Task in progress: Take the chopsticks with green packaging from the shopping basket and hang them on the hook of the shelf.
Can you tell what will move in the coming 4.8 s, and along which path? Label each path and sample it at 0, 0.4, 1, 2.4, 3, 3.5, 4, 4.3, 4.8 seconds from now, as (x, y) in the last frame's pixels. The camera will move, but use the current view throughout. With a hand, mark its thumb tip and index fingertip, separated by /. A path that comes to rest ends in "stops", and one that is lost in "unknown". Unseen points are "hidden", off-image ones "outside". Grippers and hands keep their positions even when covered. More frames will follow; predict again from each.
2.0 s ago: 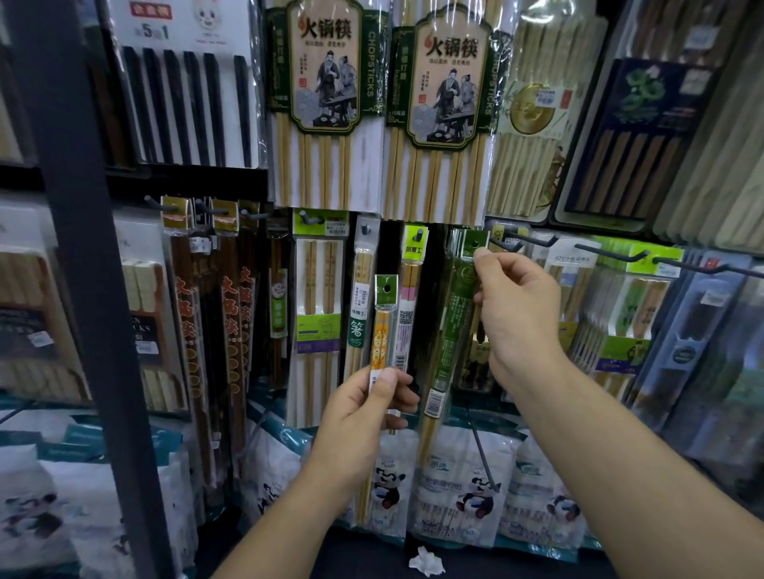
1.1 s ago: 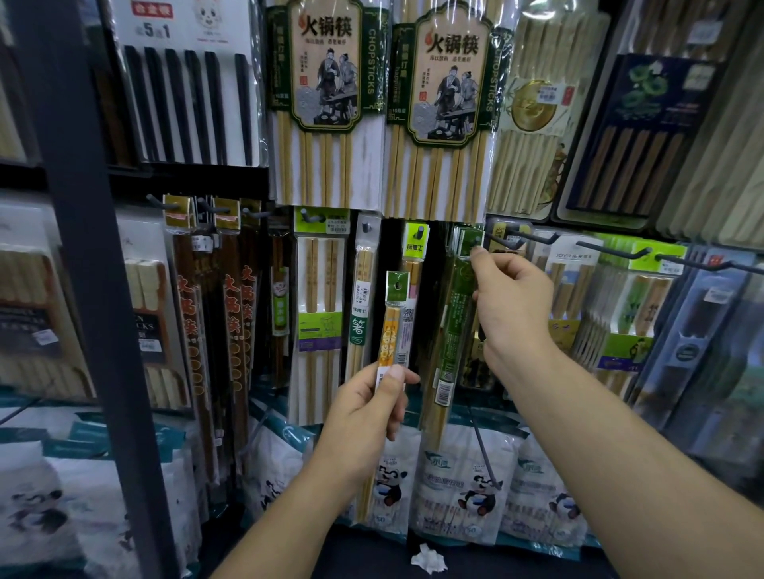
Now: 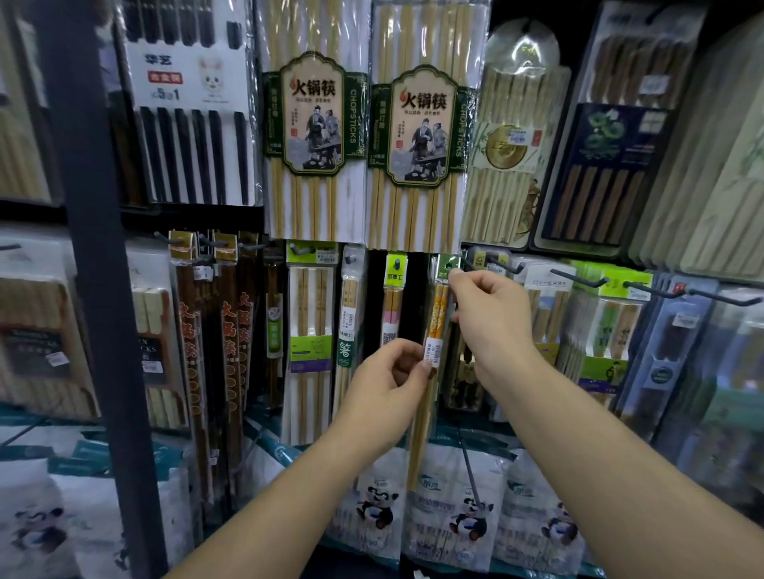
orange-label chopstick pack: (431, 364) (432, 366) (435, 348) (432, 346) (434, 346) (434, 346) hidden hidden hidden
left hand: (427, 360)/(435, 358) (426, 363)/(434, 361) (441, 306)/(417, 286) (424, 316)/(437, 319) (410, 384)/(410, 379) outside outside stops
right hand: (456, 271)/(448, 300) (454, 279)/(455, 312) (457, 304)/(468, 281) (444, 315)/(422, 310) (453, 391)/(443, 371) outside outside outside outside

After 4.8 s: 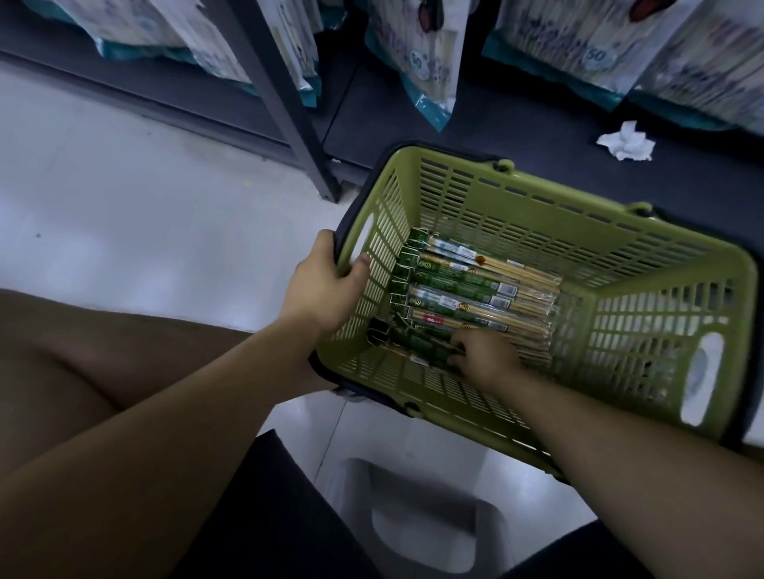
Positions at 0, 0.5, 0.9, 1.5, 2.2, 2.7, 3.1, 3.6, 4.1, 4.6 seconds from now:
green-label chopstick pack: hidden (436, 287) (364, 255) (369, 257) (367, 262) (378, 260) (366, 250) stops
blue-label chopstick pack: hidden hidden hidden hidden (457, 302) (385, 254) (370, 243) stops
left hand: (362, 250)/(346, 258) (408, 257)/(396, 250) (364, 216)/(373, 227) (387, 225)/(384, 236) (384, 238)/(385, 241) (388, 238)/(400, 242) (388, 239)/(383, 236) stops
right hand: (449, 357)/(451, 350) (440, 304)/(450, 291) (428, 302)/(430, 297) (446, 364)/(446, 358) (457, 310)/(463, 320) (388, 285)/(404, 294) (395, 286)/(408, 293) (444, 367)/(450, 334) (443, 371)/(450, 362) (449, 369)/(452, 364)

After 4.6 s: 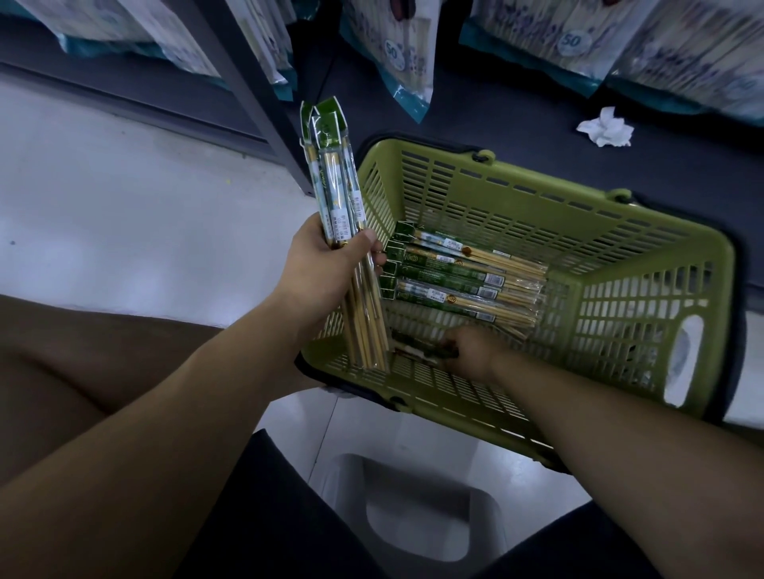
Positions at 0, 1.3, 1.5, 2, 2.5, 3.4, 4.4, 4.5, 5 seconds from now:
red-label chopstick pack: hidden hidden (452, 271) (523, 236) hidden hidden hidden hidden hidden
orange-label chopstick pack: hidden (448, 321) (428, 247) (478, 202) outside hidden hidden hidden hidden
green-label chopstick pack: (346, 245) (343, 245) (361, 241) (446, 200) hidden hidden hidden hidden hidden
blue-label chopstick pack: (349, 239) (347, 238) (363, 237) (442, 193) outside hidden hidden hidden hidden
left hand: (367, 233)/(360, 230) (365, 232)/(361, 230) (379, 217)/(384, 222) (506, 180)/(512, 167) outside unknown
right hand: (438, 361)/(442, 356) (445, 332)/(446, 332) (423, 271)/(431, 278) (491, 197)/(489, 194) unknown

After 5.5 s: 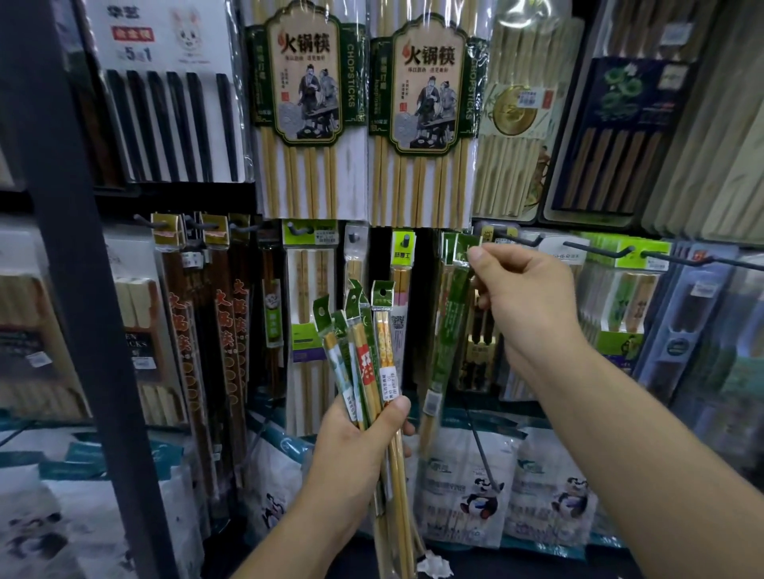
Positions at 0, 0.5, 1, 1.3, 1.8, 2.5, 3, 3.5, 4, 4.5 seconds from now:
orange-label chopstick pack: (390, 412) (395, 410) (412, 399) (453, 363) (450, 340) (448, 306) hidden hidden hidden hidden
red-label chopstick pack: (375, 412) (377, 410) (385, 405) (377, 410) (387, 412) (406, 425) (441, 370) (445, 360) (443, 365) hidden
green-label chopstick pack: hidden hidden hidden hidden hidden (395, 401) (389, 420) (384, 415) (406, 419) (451, 356)
green-label chopstick pack: hidden hidden hidden hidden hidden hidden hidden hidden (377, 401) (369, 415)
blue-label chopstick pack: (352, 408) (352, 406) (358, 405) (352, 406) (359, 408) (363, 407) (357, 405) (354, 406) (367, 404) (355, 406)
left hand: (403, 398)/(396, 390) (404, 402)/(394, 395) (419, 409)/(410, 398) (406, 402)/(401, 395) (418, 400)/(401, 395) (409, 385)/(420, 402) (395, 386)/(401, 397) (390, 389)/(400, 398) (420, 397)/(413, 401) (394, 384)/(398, 400)
right hand: (473, 249)/(470, 247) (470, 247)/(460, 255) (430, 288)/(422, 295) (462, 253)/(455, 268) (464, 254)/(460, 276) (410, 320)/(413, 329) (470, 246)/(455, 278) (467, 252)/(471, 290) (423, 303)/(423, 307) (470, 250)/(461, 266)

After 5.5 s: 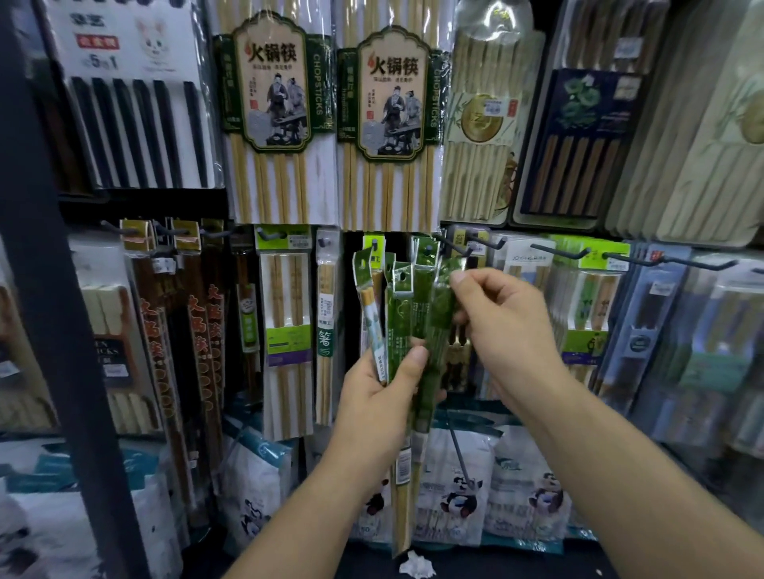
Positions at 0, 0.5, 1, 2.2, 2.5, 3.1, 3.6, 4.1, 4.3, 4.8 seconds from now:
green-label chopstick pack: (432, 364) (449, 347) (451, 345) hidden hidden (451, 339) hidden hidden hidden hidden
green-label chopstick pack: (401, 400) (398, 407) (402, 406) (453, 356) (455, 349) (455, 339) hidden hidden hidden hidden
green-label chopstick pack: hidden (391, 389) (388, 382) (398, 385) (398, 398) (412, 400) (454, 351) stops
blue-label chopstick pack: (382, 370) (380, 373) (381, 370) (385, 373) (385, 377) (390, 372) (388, 387) (396, 388) (404, 381) (440, 359)
left hand: (423, 350)/(428, 341) (422, 349)/(423, 349) (409, 352)/(408, 348) (407, 353)/(424, 354) (417, 355)/(418, 356) (412, 355)/(417, 355) (404, 355)/(422, 368) (404, 359)/(406, 378) (411, 354)/(416, 365) (438, 361)/(441, 352)
right hand: (453, 271)/(444, 289) (477, 248)/(470, 280) (478, 252)/(477, 280) (479, 252)/(470, 274) (478, 251)/(472, 276) (443, 283)/(436, 304) (479, 250)/(472, 278) (474, 261)/(469, 291) (476, 266)/(475, 280) (469, 261)/(461, 279)

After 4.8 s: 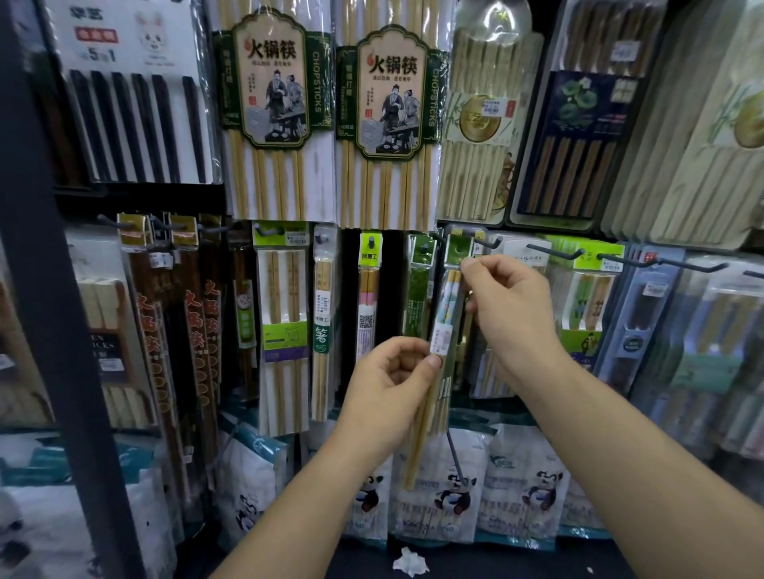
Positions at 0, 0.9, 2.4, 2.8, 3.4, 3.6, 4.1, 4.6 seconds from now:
blue-label chopstick pack: (436, 356) (456, 344) hidden hidden hidden hidden hidden hidden
left hand: (434, 358)/(437, 350) (448, 372)/(445, 372) outside outside outside outside outside outside
right hand: (465, 260)/(457, 277) (464, 261)/(461, 278) outside outside outside outside outside outside

